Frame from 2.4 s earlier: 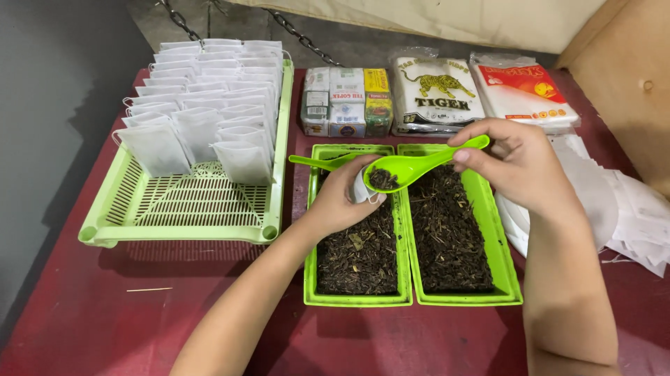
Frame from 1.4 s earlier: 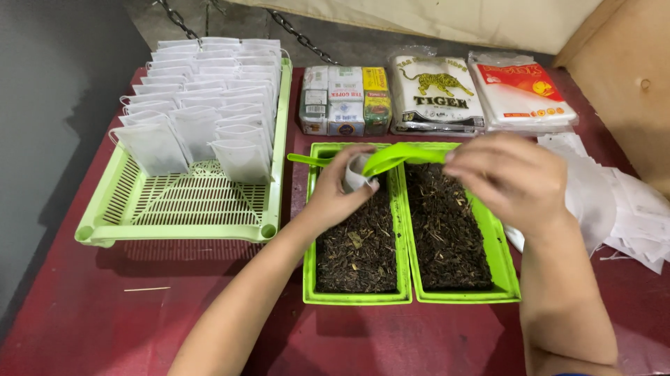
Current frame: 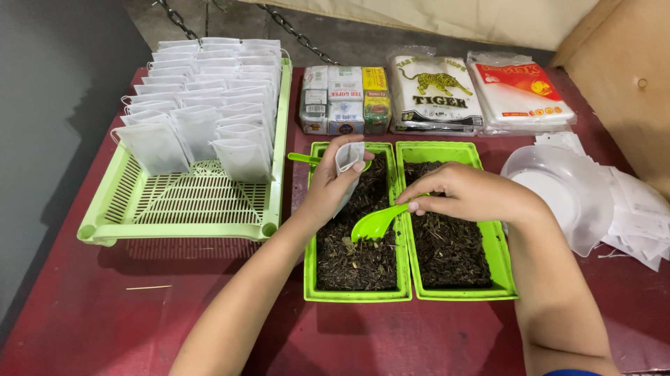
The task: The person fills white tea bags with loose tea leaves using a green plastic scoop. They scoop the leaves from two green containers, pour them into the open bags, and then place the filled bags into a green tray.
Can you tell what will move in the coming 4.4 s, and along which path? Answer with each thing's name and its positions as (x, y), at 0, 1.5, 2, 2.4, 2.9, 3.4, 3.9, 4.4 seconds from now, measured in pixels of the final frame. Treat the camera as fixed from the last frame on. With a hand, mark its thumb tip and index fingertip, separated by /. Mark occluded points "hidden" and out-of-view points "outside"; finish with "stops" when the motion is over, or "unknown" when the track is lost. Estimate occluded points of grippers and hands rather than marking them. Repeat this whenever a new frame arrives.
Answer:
white tea bag: (349, 167) (361, 170) (358, 172) (368, 171) (373, 173) (393, 188) (395, 199) (406, 176)
green plastic scoop: (394, 213) (404, 145) (422, 142) (455, 149) (445, 162) (458, 163) stops
left hand: (362, 164)/(362, 137) (380, 182)/(377, 159) (355, 160)/(351, 156) (363, 162)/(362, 159) (369, 174)/(366, 165) (393, 194)/(396, 177) (390, 202)/(388, 179) (398, 199)/(388, 182)
right hand: (411, 205)/(397, 204) (438, 158)/(429, 144) (447, 133)/(438, 125) (480, 132)/(473, 133) (465, 147)/(466, 131) (399, 200)/(382, 185) (408, 205)/(394, 190) (420, 165)/(401, 174)

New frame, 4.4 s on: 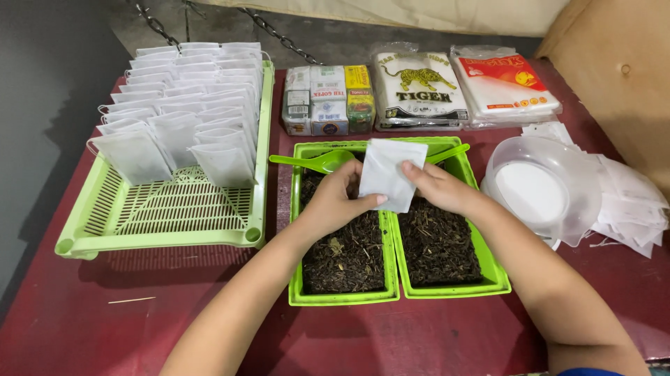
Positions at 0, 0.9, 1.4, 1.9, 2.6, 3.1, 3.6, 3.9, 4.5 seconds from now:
left hand: (382, 198)/(371, 181) (375, 199)/(385, 176) (371, 194)/(383, 166) (378, 199)/(377, 149) (372, 195)/(361, 149) (380, 202)/(374, 157) (375, 192)/(377, 171) (375, 195)/(374, 170) (380, 198)/(375, 165)
right hand: (405, 162)/(388, 172) (391, 206)/(379, 195) (390, 206)/(380, 197) (391, 202)/(383, 196) (389, 195)/(387, 205) (393, 190)/(381, 176) (392, 204)/(377, 186) (389, 201)/(373, 189) (391, 210)/(375, 195)

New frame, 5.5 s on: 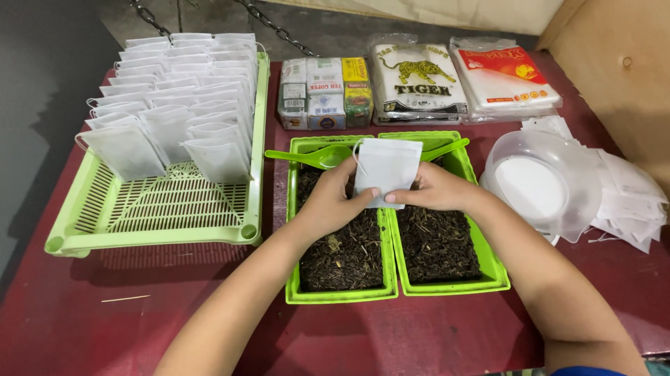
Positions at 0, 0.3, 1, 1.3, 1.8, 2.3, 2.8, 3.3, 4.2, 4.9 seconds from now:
left hand: (375, 190)/(374, 163) (375, 188)/(375, 167) (377, 193)/(376, 168) (382, 199)/(379, 167) (376, 194)/(376, 172) (378, 184)/(375, 171) (374, 188)/(375, 178) (374, 185)/(374, 177) (376, 193)/(366, 154) (371, 188)/(366, 154)

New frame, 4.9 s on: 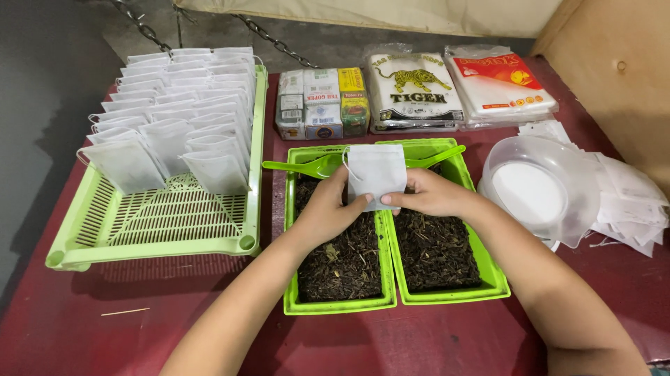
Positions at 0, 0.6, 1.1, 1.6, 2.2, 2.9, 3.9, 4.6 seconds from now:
left hand: (367, 196)/(362, 162) (366, 189)/(360, 171) (370, 181)/(364, 180) (365, 177)/(363, 190) (366, 173)/(363, 179) (372, 207)/(370, 180) (373, 207)/(370, 173) (372, 207)/(367, 174)

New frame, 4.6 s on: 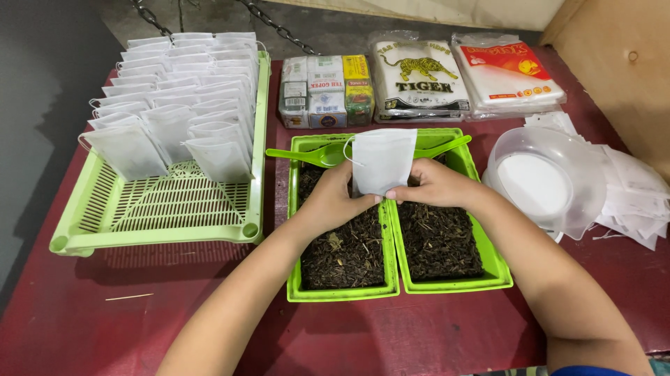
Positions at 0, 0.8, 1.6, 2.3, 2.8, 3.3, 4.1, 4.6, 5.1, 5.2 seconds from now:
left hand: (376, 196)/(372, 163) (378, 196)/(375, 162) (372, 189)/(369, 165) (374, 188)/(370, 161) (369, 184)/(367, 165) (376, 189)/(366, 160) (375, 189)/(368, 162) stops

